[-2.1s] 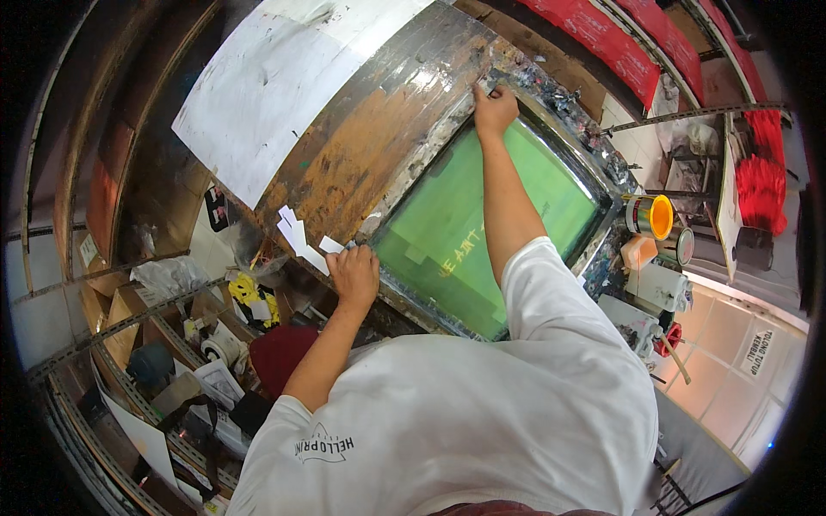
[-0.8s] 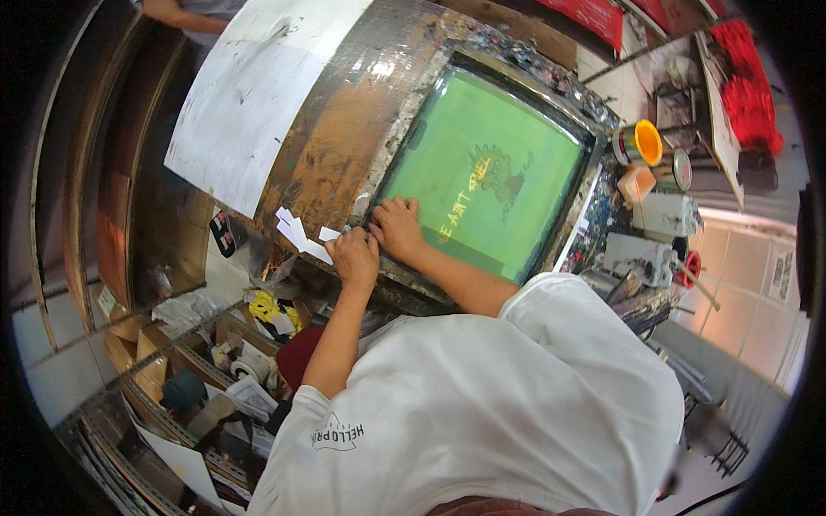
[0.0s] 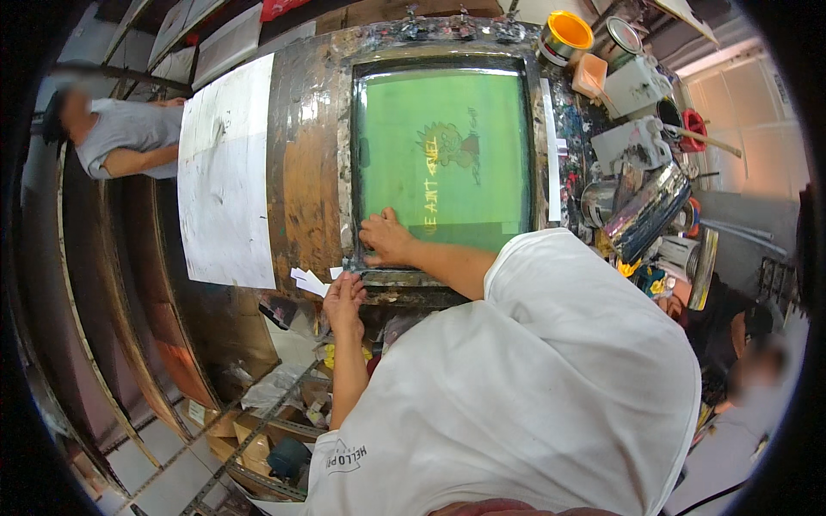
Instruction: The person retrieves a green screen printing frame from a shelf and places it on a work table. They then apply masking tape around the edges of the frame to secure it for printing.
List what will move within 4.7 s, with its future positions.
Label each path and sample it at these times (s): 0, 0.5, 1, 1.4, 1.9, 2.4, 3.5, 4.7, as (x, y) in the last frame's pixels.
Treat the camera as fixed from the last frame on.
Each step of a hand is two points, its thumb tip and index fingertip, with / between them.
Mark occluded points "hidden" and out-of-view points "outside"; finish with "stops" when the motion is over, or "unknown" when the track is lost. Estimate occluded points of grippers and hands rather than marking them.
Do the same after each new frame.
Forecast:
roll of clear tape: hidden (589, 266) (589, 266) (582, 266) (541, 257) (464, 266) (468, 269) (533, 294)
left hand: (346, 274)/(348, 273) (374, 280)/(339, 241) (373, 275)/(344, 239) (371, 280)/(358, 261) (425, 297)/(422, 244) (435, 284)/(439, 266) (460, 245)/(459, 237) (518, 46)/(512, 41)
right hand: (366, 259)/(372, 245) (355, 257)/(362, 243) (352, 244)/(349, 250) (560, 274)/(567, 256) (535, 281)/(533, 273) (452, 290)/(459, 282) (459, 279)/(477, 262) (525, 290)/(533, 300)

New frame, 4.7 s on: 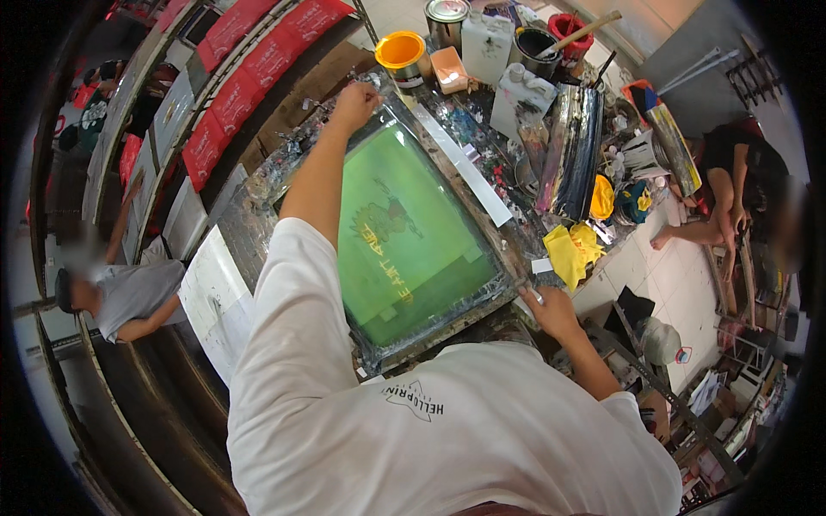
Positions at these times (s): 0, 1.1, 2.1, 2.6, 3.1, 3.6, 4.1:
roll of clear tape: (532, 295) outside (564, 235) stops
long strip of clear tape: (454, 187) outside (210, 460) (396, 511) (327, 375) (285, 328) (307, 311)
left hand: (380, 97)/(373, 96) outside (116, 378)/(110, 365) (136, 406)/(131, 399) (224, 362)/(218, 354) (305, 373)/(293, 366) (334, 385)/(327, 378)
right hand: (522, 297)/(537, 299) outside (553, 244)/(565, 228) outside (628, 357)/(652, 325) outside outside

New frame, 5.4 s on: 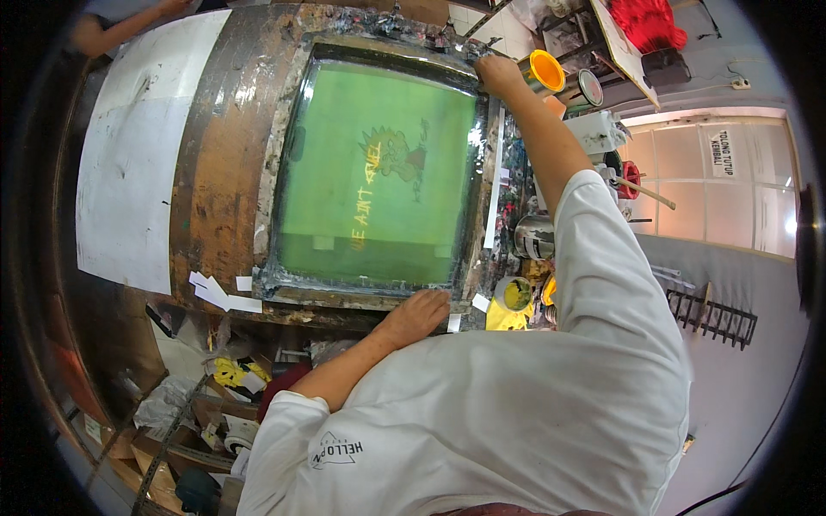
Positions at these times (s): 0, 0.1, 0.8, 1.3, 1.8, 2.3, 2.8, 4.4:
long strip of clear tape: (478, 181) (478, 182) (475, 185) (472, 184) (471, 202) (470, 189) (468, 180) (471, 187)
left hand: (437, 320)/(448, 306) (441, 318)/(451, 304) (453, 304)/(455, 285) stops
right hand: (487, 76)/(485, 76) (486, 77)/(483, 77) (483, 82)/(479, 78) (477, 79)/(477, 79) (484, 80)/(484, 83) (462, 84)/(462, 80) (475, 84)/(474, 76) (482, 90)/(482, 77)

